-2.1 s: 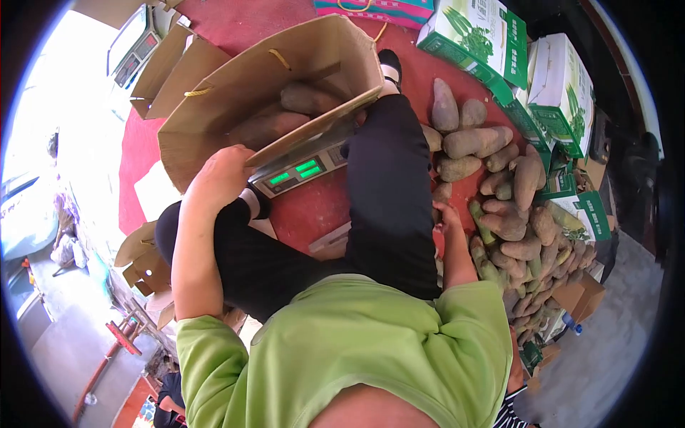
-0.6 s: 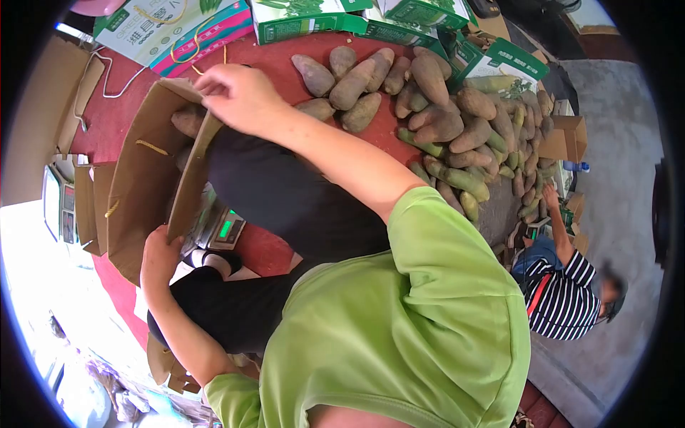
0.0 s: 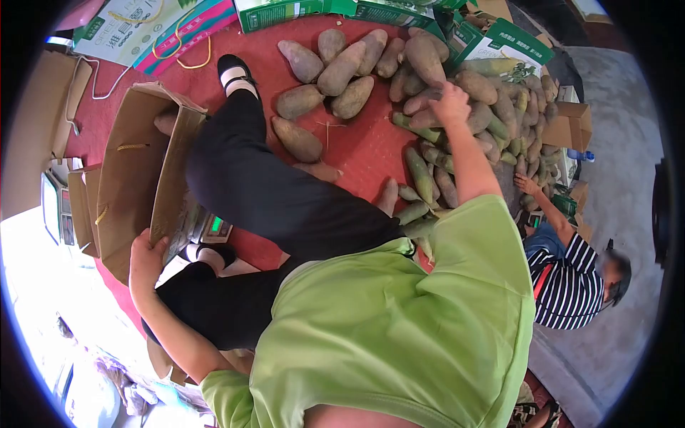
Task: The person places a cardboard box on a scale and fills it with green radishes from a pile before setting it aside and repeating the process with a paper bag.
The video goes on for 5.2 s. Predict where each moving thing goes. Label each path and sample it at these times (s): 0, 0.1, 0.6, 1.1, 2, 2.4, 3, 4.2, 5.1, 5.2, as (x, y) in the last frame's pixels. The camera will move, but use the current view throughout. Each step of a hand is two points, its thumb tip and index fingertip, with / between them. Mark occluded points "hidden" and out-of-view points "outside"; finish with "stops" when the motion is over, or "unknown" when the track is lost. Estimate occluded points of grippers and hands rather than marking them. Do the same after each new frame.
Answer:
brown paper bag with yellow handles: (148, 177) (147, 179) (147, 176) (143, 182) (131, 219) (145, 201) (150, 179) (153, 181) (144, 200) (145, 195)
long brownish radish: (428, 118) (428, 118) (410, 129) (392, 145) (110, 203) (164, 204) hidden hidden hidden hidden
pinkish-brown radish: (389, 197) (389, 197) (389, 197) (389, 197) (389, 197) (389, 197) (389, 197) hidden (150, 132) (155, 174)
left hand: (165, 240)/(162, 235) (165, 239)/(161, 234) (165, 238)/(162, 232) (166, 242)/(161, 232) (159, 251)/(157, 240) (168, 251)/(167, 238) (171, 246)/(168, 236) (174, 244)/(170, 234) (166, 255)/(160, 240) (167, 255)/(162, 240)
right hand: (431, 102)/(444, 86) (444, 110)/(457, 88) (427, 131)/(422, 112) (400, 157)/(409, 133) (127, 199)/(100, 171) (144, 130)/(137, 116) (374, 169)/(370, 153) (383, 193)/(387, 184) (130, 151)/(119, 115) (152, 136)/(144, 105)

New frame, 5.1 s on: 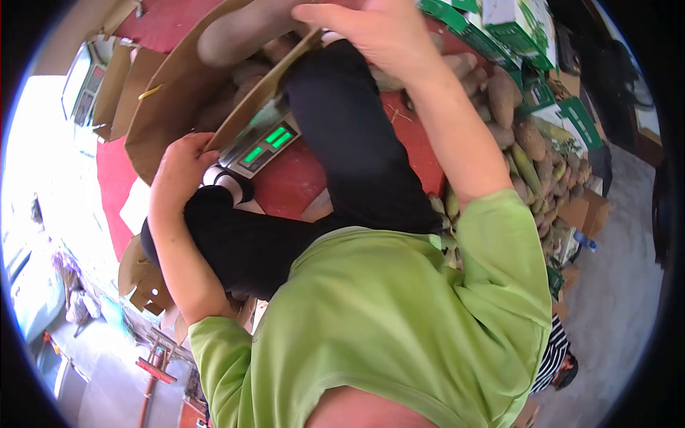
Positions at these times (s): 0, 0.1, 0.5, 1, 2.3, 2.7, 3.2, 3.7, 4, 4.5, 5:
brown paper bag with yellow handles: (219, 86) (222, 82) (226, 75) (231, 67) (226, 76) (224, 86) (217, 87) (212, 95) (215, 94) (234, 70) (234, 70)
pinkish-brown radish: (248, 30) (224, 73) stops
green radish: (455, 188) (455, 188) (455, 188) (455, 188) (441, 180) (437, 175) (399, 10) (214, 98) stops
left hand: (214, 155)/(213, 137) (215, 156)/(215, 138) (216, 152)/(215, 135) (224, 146)/(220, 136) (225, 145)/(220, 134) (220, 148)/(216, 134) (213, 152)/(212, 136) (211, 151)/(208, 135) (216, 149)/(213, 130) (223, 147)/(223, 130) (233, 144)/(230, 129)
right hand: (304, 9)/outside (325, 17)/outside (414, 108)/(415, 102) (406, 146)/(408, 138) (440, 195)/(456, 188) (435, 190)/(449, 181) (404, 42)/(416, 8) (281, 14)/outside (423, 77)/(424, 64) (415, 185)/(414, 181) (465, 181)/(465, 165)

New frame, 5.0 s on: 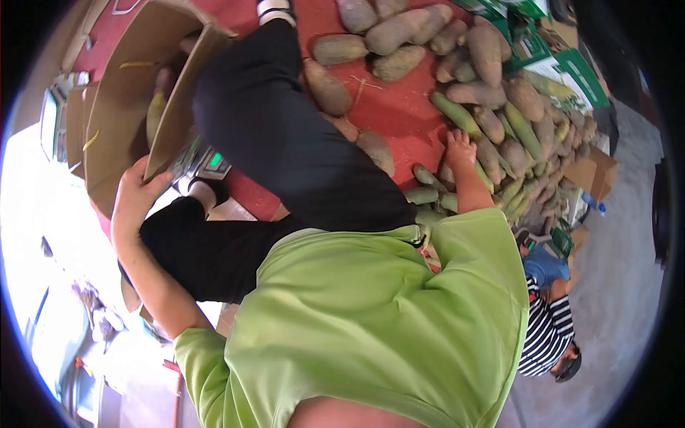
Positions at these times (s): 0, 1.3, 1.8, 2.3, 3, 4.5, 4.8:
brown paper bag with yellow handles: (150, 102) (139, 138) (138, 145) (134, 155) (138, 147) (176, 88) (174, 88)
long green-brown radish: (462, 158) (411, 6) (167, 57) (201, 81) stops
green and white cardboard box: (131, 300) (131, 300) (131, 300) (131, 300) (131, 300) (180, 298) (224, 315)
left hand: (167, 176)/(164, 159) (151, 184)/(150, 168) (147, 195)/(142, 178) (145, 199)/(138, 186) (112, 212)/(102, 195) (209, 328)/(208, 325) (253, 346)/(250, 344)
right hand: (452, 149)/(451, 131) (411, 14)/outside (90, 57)/(83, 33) (101, 49)/(108, 22) (175, 17)/outside (198, 3)/outside (196, 6)/outside

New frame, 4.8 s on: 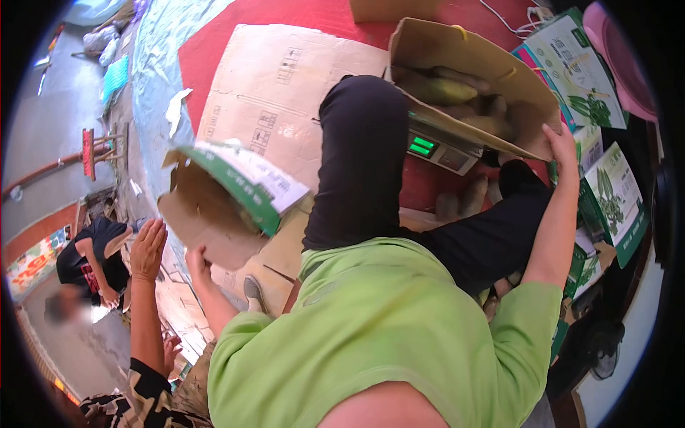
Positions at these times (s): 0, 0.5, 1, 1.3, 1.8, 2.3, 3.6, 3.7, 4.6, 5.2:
brown paper bag with yellow handles: (471, 94) (464, 91) (475, 89) (478, 82) (430, 57) (236, 100) hidden hidden hidden hidden
green and white cardboard box: (233, 198) (272, 193) (272, 193) (272, 193) hidden hidden hidden hidden hidden hidden
green and white cardboard box: hidden hidden hidden hidden hidden hidden (508, 418) (508, 418) (542, 308) (623, 237)
left hand: (202, 244)/(200, 238) (223, 210)/(222, 206) (455, 134)/(455, 125) (458, 108)/(455, 104) (386, 44)/(387, 35) (210, 135)/(207, 130) (337, 72)/(333, 61) (435, 60)/(434, 47) (490, 133)/(491, 125) (498, 118)/(503, 109)
right hand: (545, 125)/(549, 118) (544, 121)/(548, 116) (548, 121)/(549, 117) (548, 121)/(548, 115) (511, 80)/(509, 77) (514, 89)/(514, 84) (530, 112)/(531, 103) (536, 116)/(537, 107) (549, 299)/(552, 304) (620, 247)/(621, 249)

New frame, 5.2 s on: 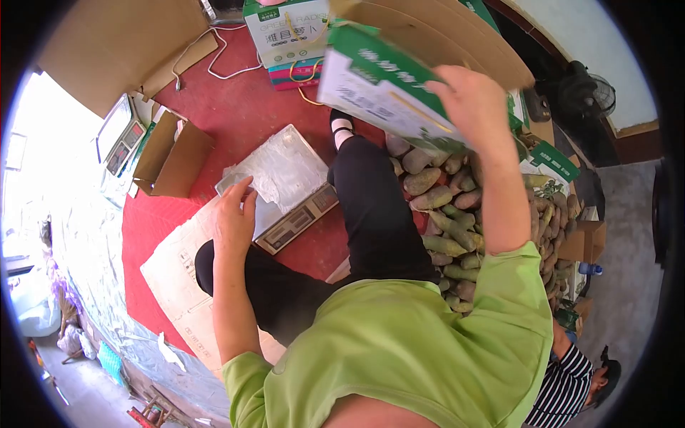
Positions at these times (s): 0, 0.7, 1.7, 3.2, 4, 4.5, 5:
green and white cardboard box: (417, 80) (242, 158) (245, 167) (262, 155) (273, 160) (273, 160) (265, 163)
dusty green radish: hidden hidden hidden hidden hidden (456, 235) (449, 220)
left hand: (253, 193)/(251, 181) (266, 244)/(265, 226) (199, 221)/(185, 209) (204, 223)/(181, 189) (201, 198)/(192, 184) (228, 218)/(218, 196) (228, 220)/(228, 209)
right hand: (433, 84)/(440, 81) (265, 197)/(264, 195) (269, 216)/(270, 211) (324, 117)/(314, 101) (378, 114)/(380, 103) (439, 235)/(443, 220) (442, 229)/(444, 216)

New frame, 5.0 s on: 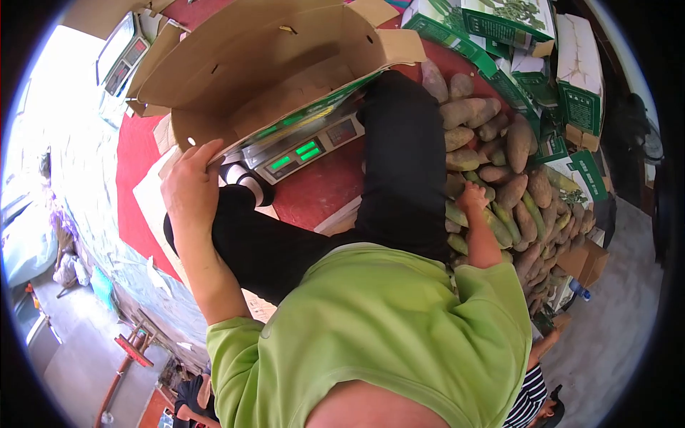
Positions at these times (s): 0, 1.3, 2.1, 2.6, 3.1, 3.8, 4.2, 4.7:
green and white cardboard box: (273, 86) (257, 93) (282, 88) (278, 86) (284, 83) (270, 80) (264, 84) (279, 83)
dusty green radish: (471, 190) (270, 110) hidden hidden hidden (306, 104) hidden hidden
thick green-brown radish: hidden hidden hidden hidden (458, 187) (499, 20) (290, 32) hidden
left hand: (214, 158)/(216, 143) (214, 165)/(220, 151) (221, 153)/(219, 142) (218, 151)/(216, 141) (220, 155)/(223, 142) (222, 164)/(227, 157) (223, 164)/(226, 154) (225, 159)/(225, 148)
right hand: (462, 199)/(467, 185) (305, 97)/(284, 89) (457, 164)/(457, 156) (440, 208)/(437, 195) (447, 199)/(449, 180) (509, 31)/outside (302, 44)/(274, 11) (451, 66)/(451, 45)

